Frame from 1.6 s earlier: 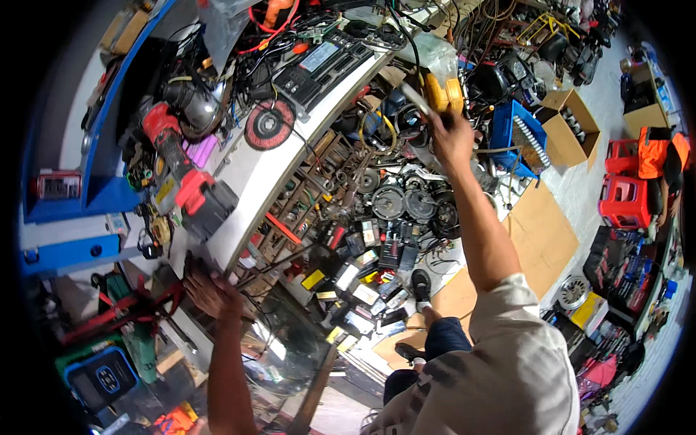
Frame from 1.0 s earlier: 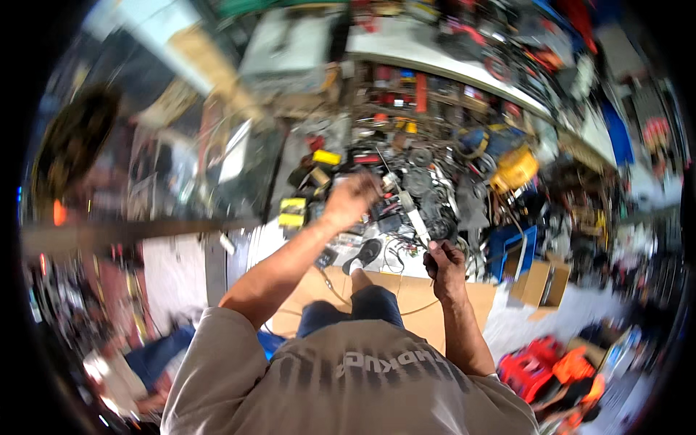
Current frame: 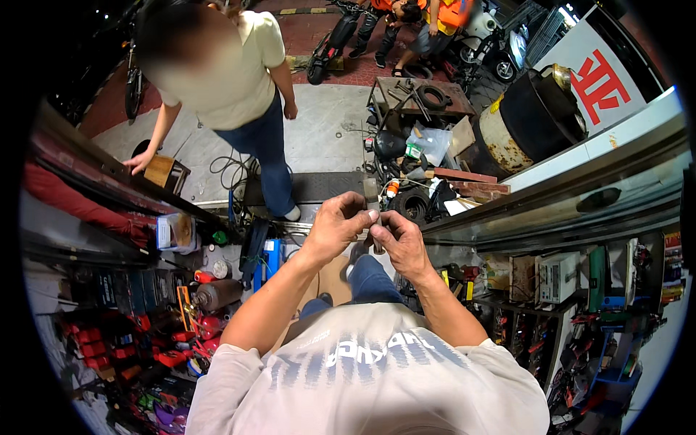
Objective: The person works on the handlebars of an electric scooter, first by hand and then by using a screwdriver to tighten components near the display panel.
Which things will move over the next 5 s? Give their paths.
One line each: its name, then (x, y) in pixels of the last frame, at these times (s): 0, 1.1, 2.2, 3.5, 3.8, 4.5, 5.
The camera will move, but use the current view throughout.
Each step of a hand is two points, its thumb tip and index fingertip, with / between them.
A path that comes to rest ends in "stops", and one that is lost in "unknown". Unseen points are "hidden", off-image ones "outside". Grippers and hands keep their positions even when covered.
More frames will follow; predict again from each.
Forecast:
plastic syringe with long needle: (373, 204) (402, 52) (318, 5) outside (328, 3) (319, 1) (320, 0)
left hand: (374, 216)/(368, 211) (387, 75)/(391, 81) (326, 6)/(326, 10) outside/(329, 3) (332, 1)/(330, 8) outside/(319, 6) outside/(319, 5)
right hand: (374, 229)/(371, 224) (404, 51)/(395, 54) (326, 4)/(325, 5) (371, 11)/(370, 13) (372, 9)/(371, 13) (369, 17)/(368, 20) (368, 20)/(367, 24)

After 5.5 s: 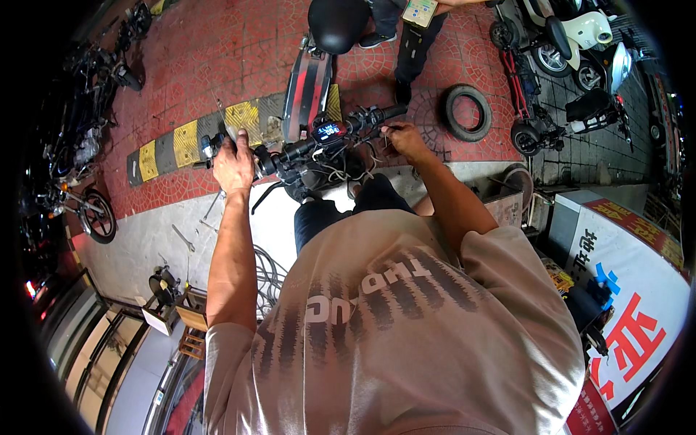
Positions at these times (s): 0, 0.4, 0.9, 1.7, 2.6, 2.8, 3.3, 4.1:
plastic syringe with long needle: (231, 133) (231, 133) (232, 131) (227, 114) (232, 111) stops
black and red electric scooter with seat: (312, 139) (314, 137) (323, 129) (334, 126) (325, 129) stops
left hand: (241, 131)/(238, 143) (241, 131)/(239, 142) (240, 131)/(233, 140) (237, 114)/(228, 121) (240, 113)/(231, 123) stops
right hand: (382, 126)/(380, 130) (381, 126)/(377, 134) (379, 131)/(375, 141) (380, 148)/(377, 144) (395, 120)/(387, 124) (405, 123)/(393, 126) (404, 123)/(393, 125) (393, 131)/(387, 129)

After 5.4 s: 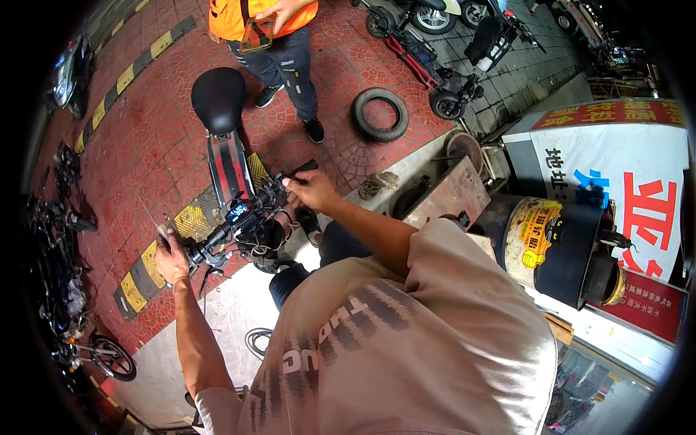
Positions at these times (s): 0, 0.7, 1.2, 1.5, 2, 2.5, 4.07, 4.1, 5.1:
right hand: (288, 185)/(288, 191) (289, 186)/(284, 184) (294, 177)/(291, 184) (298, 179)/(290, 182) (295, 179)/(288, 183) (299, 176)/(289, 177) (293, 184)/(293, 182) stops

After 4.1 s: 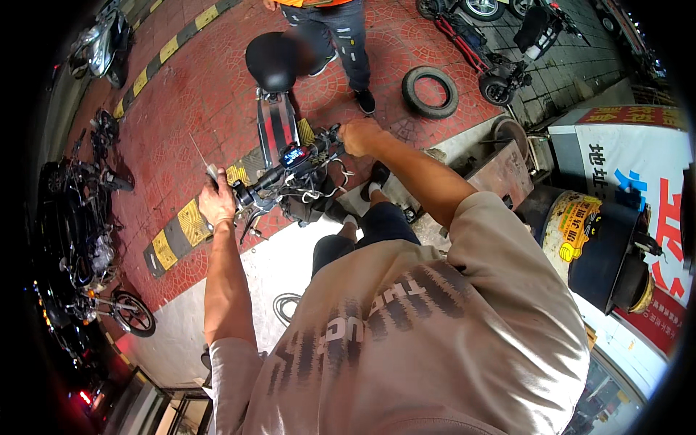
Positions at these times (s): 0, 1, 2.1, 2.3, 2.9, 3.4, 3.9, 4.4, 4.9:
plastic syringe with long needle: (213, 172) (211, 171) hidden hidden hidden hidden (260, 143) (399, 42) (393, 10)
black and red electric scooter with seat: (289, 153) (291, 154) (271, 164) (265, 162) (258, 166) (278, 163) (306, 141) (339, 89) (288, 146)
left hand: (220, 169)/(215, 179) (220, 169)/(213, 179) (174, 179)/(168, 177) (163, 178)/(162, 178) (153, 178)/(154, 182) (177, 183)/(180, 183) (240, 140)/(252, 143) (361, 65)/(380, 73) (332, 120)/(341, 123)
right hand: (347, 140)/(347, 138) (344, 141)/(347, 140) (429, 240)/(428, 245) (430, 239)/(430, 245) (436, 250)/(435, 257) (411, 224)/(409, 233) (384, 143)/(388, 128) (414, 52)/(410, 49) (411, 4)/(405, 2)

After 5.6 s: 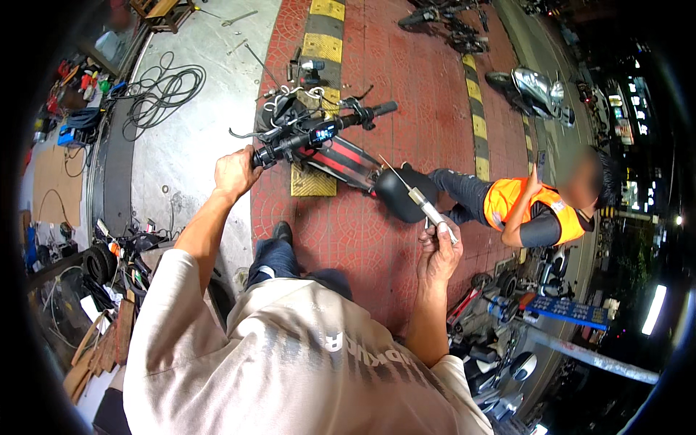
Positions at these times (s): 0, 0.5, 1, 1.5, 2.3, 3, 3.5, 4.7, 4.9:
plastic syringe with long needle: (426, 207) (419, 130) (380, 91) (350, 60) (352, 34) (383, 64) (402, 83) (394, 60) (390, 60)
black and red electric scooter with seat: (326, 147) (332, 146) (338, 144) (333, 142) (340, 92) (369, 129) (376, 151) (373, 143) (372, 144)
left hand: (258, 168)/(249, 157) (251, 152)/(246, 144) (264, 190)/(257, 180) (302, 209)/(293, 204) (296, 132)/(277, 110) (313, 171)/(302, 150) (326, 187)/(325, 180) (313, 144)/(315, 113) (309, 144)/(313, 111)
right hand: (443, 224)/(441, 217) (443, 129)/(434, 133) (395, 82)/(388, 89) (361, 47)/(358, 59) (360, 26)/(354, 34) (396, 54)/(390, 62) (415, 75)/(410, 81) (416, 41)/(402, 49) (408, 33)/(397, 40)

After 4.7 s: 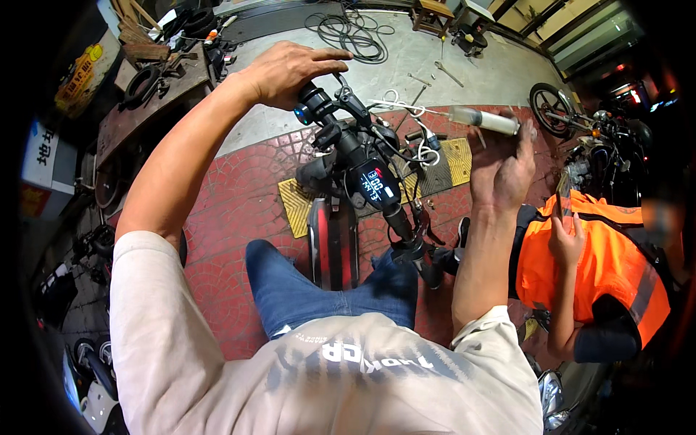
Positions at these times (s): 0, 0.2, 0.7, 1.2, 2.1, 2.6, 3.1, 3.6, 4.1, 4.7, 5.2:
plastic syringe with long needle: (484, 120) (477, 98) (432, 41) (404, 40) (349, 43) (350, 58) (362, 57) (360, 53) (375, 41) (371, 49) (378, 53)
left hand: (303, 91)/(342, 65) (302, 88)/(344, 65) (299, 100)/(347, 63) (305, 93)/(349, 65) (304, 85)/(348, 63) (307, 89)/(332, 74) (304, 91)/(327, 76) (310, 87)/(336, 71) (340, 59)/(317, 47) (329, 57)/(305, 48) (330, 56)/(301, 49)
right hand: (534, 128)/(508, 113) (531, 89)/(508, 72) outside/(476, 6) outside outside outside outside outside outside/(354, 1) outside/(371, 3) outside/(378, 1)

